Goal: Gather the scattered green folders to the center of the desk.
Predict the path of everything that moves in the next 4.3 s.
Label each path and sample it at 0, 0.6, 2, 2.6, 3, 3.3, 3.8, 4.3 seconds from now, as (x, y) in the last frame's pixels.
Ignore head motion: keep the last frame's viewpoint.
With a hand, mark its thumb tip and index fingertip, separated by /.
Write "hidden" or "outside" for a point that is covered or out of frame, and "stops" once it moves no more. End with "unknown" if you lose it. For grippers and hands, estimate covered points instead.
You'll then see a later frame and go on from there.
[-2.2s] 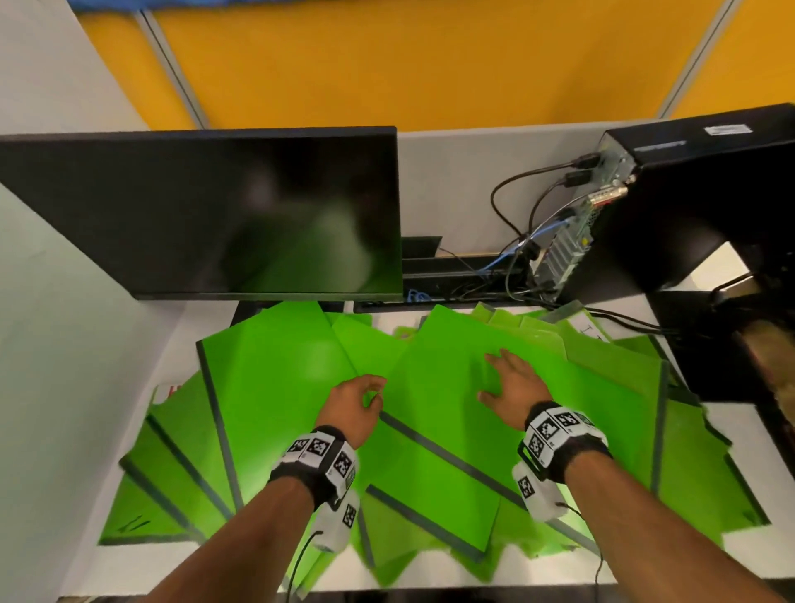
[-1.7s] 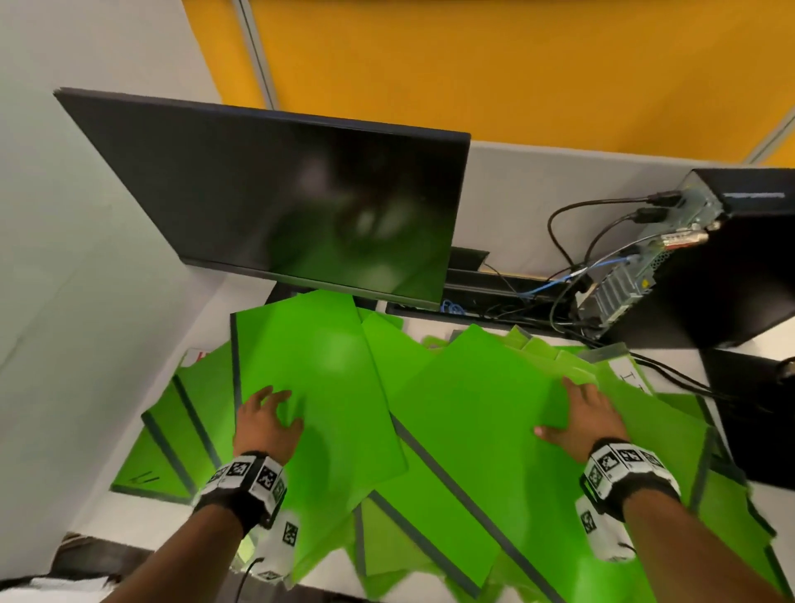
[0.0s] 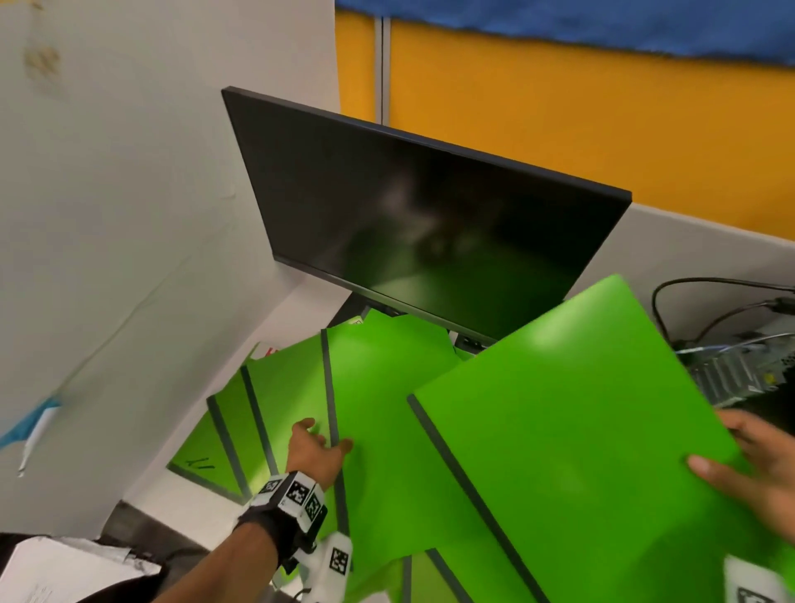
bright green folder with grey spine: (590, 454) (431, 449) (401, 447) (392, 451) (387, 445) (417, 446) (507, 458) (486, 453)
second bright green folder: (385, 429) (367, 327) (415, 323) (366, 345) hidden hidden hidden hidden
third bright green folder: (478, 566) (478, 566) (478, 566) (478, 566) (478, 566) (478, 566) (394, 443) (397, 422)
green folder with dark spine: (292, 392) (292, 392) (283, 412) (293, 415) (317, 404) (335, 395) (407, 420) hidden
left hand: (351, 443)/(315, 426) (378, 445)/(359, 434) (319, 473)/(254, 450) (331, 462)/(311, 454) (348, 455)/(333, 432) (374, 454)/(358, 441) (392, 445)/(362, 434) (438, 465)/(394, 434)
right hand: (685, 482)/(682, 447) (480, 414)/(499, 396) (458, 424)/(472, 389) (454, 451)/(473, 422) (449, 446)/(471, 423) (477, 442)/(506, 420) (560, 445)/(586, 414) (535, 441)/(563, 422)

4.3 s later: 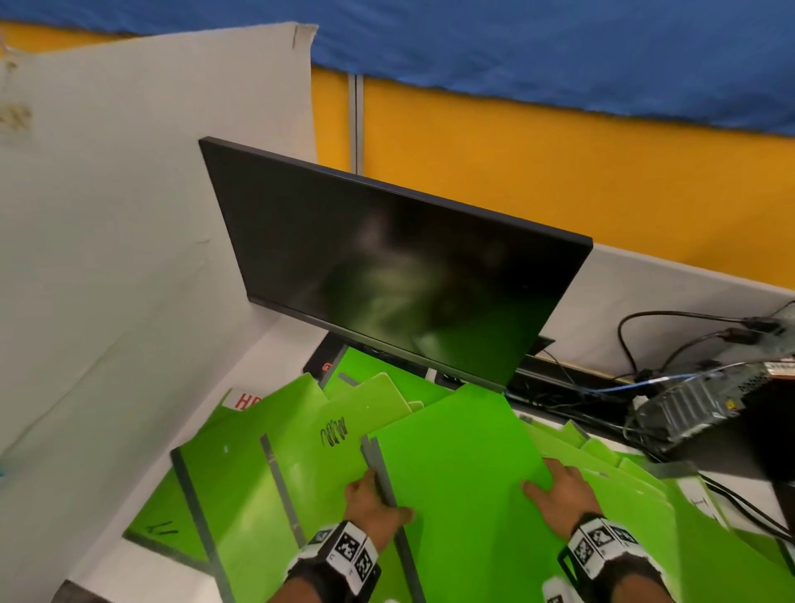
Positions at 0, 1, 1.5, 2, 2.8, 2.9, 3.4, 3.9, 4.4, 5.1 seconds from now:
bright green folder with grey spine: (472, 497) (494, 507) (517, 513) (526, 521) (521, 526) (520, 525) (521, 520) (518, 526) (561, 537) (579, 560)
green folder labeled H.R.: (168, 512) (168, 512) (168, 512) (168, 512) (290, 494) (291, 490) (355, 464) (357, 458) (354, 449) (340, 465)
light green folder with scribble: (329, 460) (329, 460) (371, 512) (392, 520) (403, 517) stops
light green folder with grey spine: (236, 497) (236, 497) (275, 466) (342, 465) hidden hidden hidden hidden hidden hidden
left hand: (423, 513)/(376, 480) (405, 493)/(395, 469) (356, 533)/(308, 472) (378, 529)/(316, 460) (260, 501)/(212, 492) (241, 502)/(206, 459) (280, 469)/(256, 477) (297, 484)/(259, 460) (276, 446)/(229, 425) (258, 433)/(263, 436)
right hand: (520, 480)/(545, 457) (560, 509)/(574, 480) (576, 512)/(592, 487) (588, 522)/(607, 504) (589, 529)/(605, 522) (586, 527)/(606, 517) (591, 514)/(609, 501) (583, 517)/(603, 500) (630, 547)/(656, 539) (659, 568)/(679, 555)

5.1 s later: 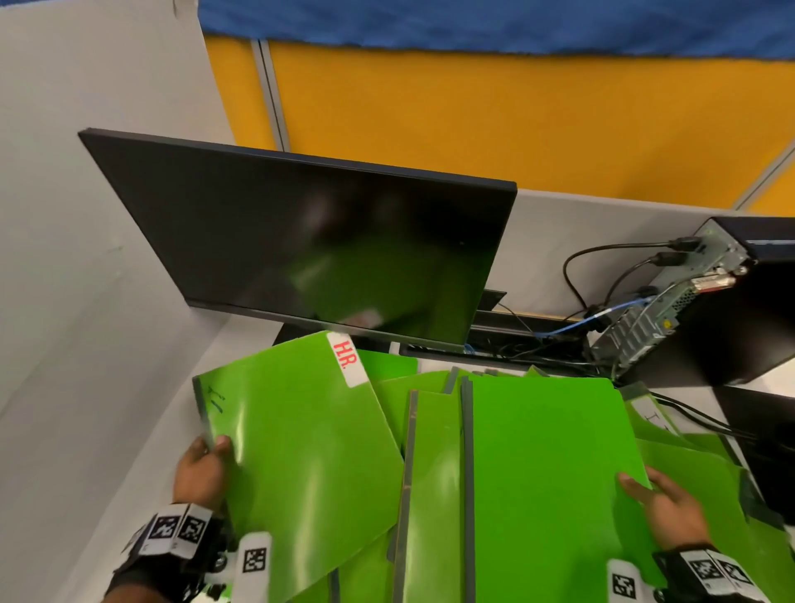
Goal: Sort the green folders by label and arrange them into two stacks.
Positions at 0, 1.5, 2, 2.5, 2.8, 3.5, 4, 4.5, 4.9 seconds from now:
bright green folder with grey spine: (553, 491) (629, 523) (668, 523) (697, 562) (671, 543) (601, 514) (589, 507) (562, 401) (562, 393)
green folder labeled H.R.: (304, 454) (502, 499) (540, 498) (615, 495) (562, 491) (428, 503) (471, 487) (637, 515) (652, 490)
left hand: (221, 439)/(227, 441) (423, 468)/(386, 431) (431, 459)/(418, 445) (485, 465)/(456, 426) (445, 465)/(412, 420) (356, 469)/(308, 468) (361, 460)/(347, 425) (503, 508)/(453, 447) (505, 431)/(457, 382)
right hand: (621, 482)/(638, 466) (710, 520)/(719, 519) (761, 525)/(761, 517) outside outside/(739, 512) (678, 499)/(695, 493) (657, 494)/(673, 488) (602, 485)/(625, 464) (611, 505)/(631, 460)

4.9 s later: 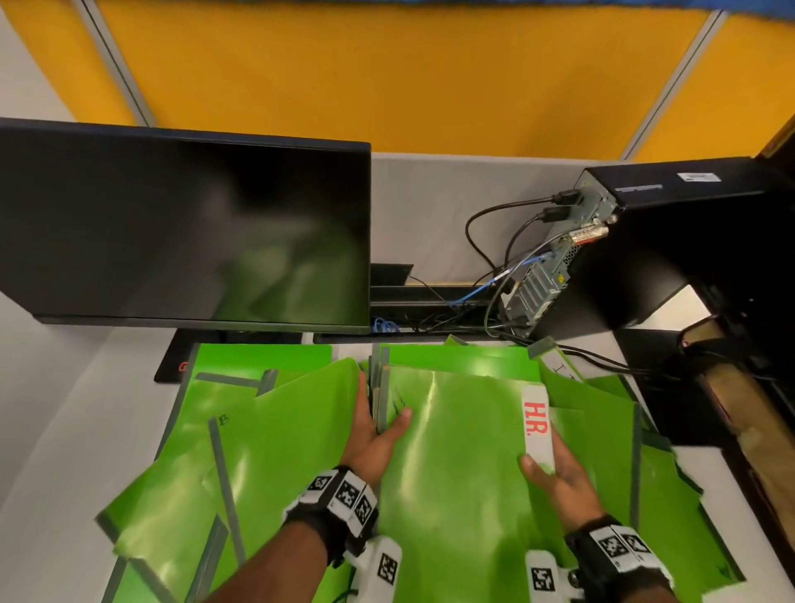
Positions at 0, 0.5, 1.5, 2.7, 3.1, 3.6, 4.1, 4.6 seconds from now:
bright green folder with grey spine: (466, 361) (448, 361) (437, 371) (459, 383) (464, 383) (476, 377) (484, 379) (474, 378)
green folder labeled H.R.: (462, 479) (456, 492) (450, 496) (467, 505) (474, 502) (474, 503) (486, 502) (480, 503)
green folder marked B: (288, 454) (288, 454) (288, 454) (282, 512) (279, 509) (245, 489) (198, 489) (170, 490)
left hand: (411, 409)/(362, 366) (399, 389)/(388, 368) (374, 387)/(339, 356) (312, 416)/(288, 391) (272, 470)/(209, 494) (216, 466)/(165, 439) (144, 466)/(129, 443) (110, 486)/(115, 475)
right hand: (518, 461)/(536, 414) (510, 463)/(522, 410) (504, 462)/(504, 448) (511, 481)/(521, 466) (514, 473)/(527, 454) (527, 467)/(538, 454) (534, 468)/(546, 455) (527, 462)/(536, 449)

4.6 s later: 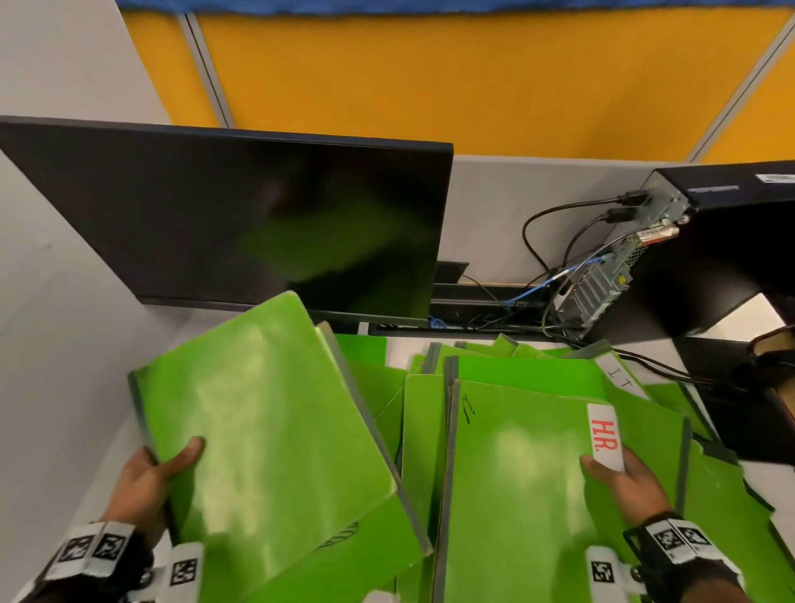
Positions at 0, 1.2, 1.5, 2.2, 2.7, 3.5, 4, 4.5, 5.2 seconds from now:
bright green folder with grey spine: (528, 375) (584, 381) (608, 386) (584, 375) (565, 379) (583, 379) (609, 392) (665, 413) (686, 409)
green folder labeled H.R.: (532, 497) (586, 505) (569, 504) (649, 455) (644, 418) hidden hidden hidden hidden
green folder marked B: (263, 448) (375, 451) (449, 398) (537, 493) (559, 507) (581, 511) (593, 522) (647, 543) hidden
green folder with hatched doodle: (366, 553) (438, 556) (438, 556) (438, 556) (449, 455) (423, 461) (429, 455) (510, 416) (727, 537)
plain light green folder: hidden hidden hidden hidden hidden hidden hidden (513, 536) (548, 452)
left hand: (202, 445)/(205, 436) (315, 413)/(313, 412) (388, 383)/(374, 354) (459, 457)/(456, 416) (458, 464)/(442, 419) (447, 507)/(481, 458) (405, 395)/(391, 377) (419, 340)/(397, 335) (533, 451)/(482, 412)
right hand: (582, 460)/(592, 449) (645, 477)/(653, 458) (629, 473)/(636, 463) (630, 475)/(634, 467) (616, 453)/(638, 456) (641, 460)/(650, 454) (662, 487)/(666, 481) (718, 509)/(728, 508) (734, 522)/(750, 510)

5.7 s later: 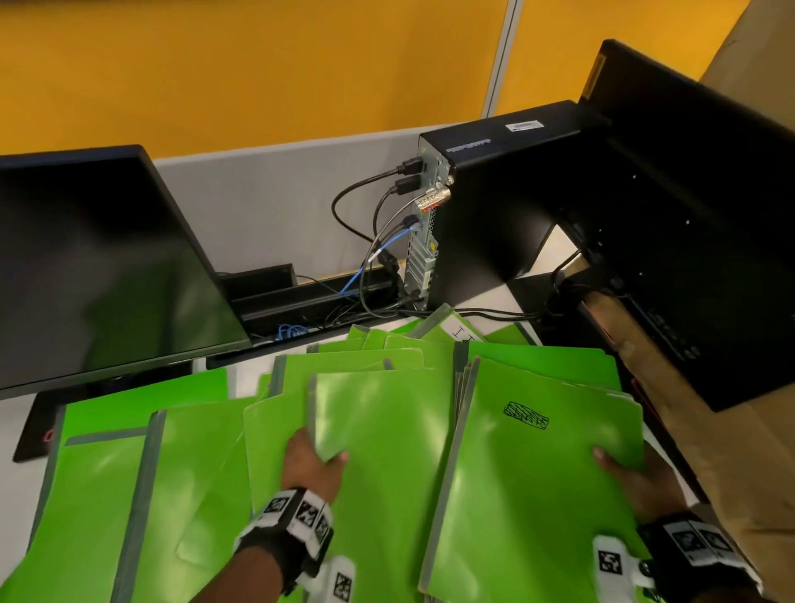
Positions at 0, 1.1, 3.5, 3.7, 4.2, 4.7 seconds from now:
bright green folder with grey spine: (547, 363) (490, 343) (482, 341) (470, 340) (484, 341) (477, 338)
green folder with hatched doodle: (534, 485) (486, 470) (461, 470) (455, 471) (490, 463) (509, 472)
plain light green folder: (379, 472) (249, 486) outside stops
plain glossy green folder: (273, 435) (273, 435) (225, 307) (262, 345) (354, 441) (401, 442)
left hand: (345, 451)/(313, 440) (136, 435)/(67, 400) (4, 290)/outside (181, 327)/(154, 276) (283, 408)/(266, 361) (453, 536)/(389, 436)
right hand: (586, 450)/(600, 444) (530, 419)/(543, 407) (500, 415)/(514, 403) (500, 415)/(519, 401) (502, 418)/(519, 403) (497, 416)/(512, 403)

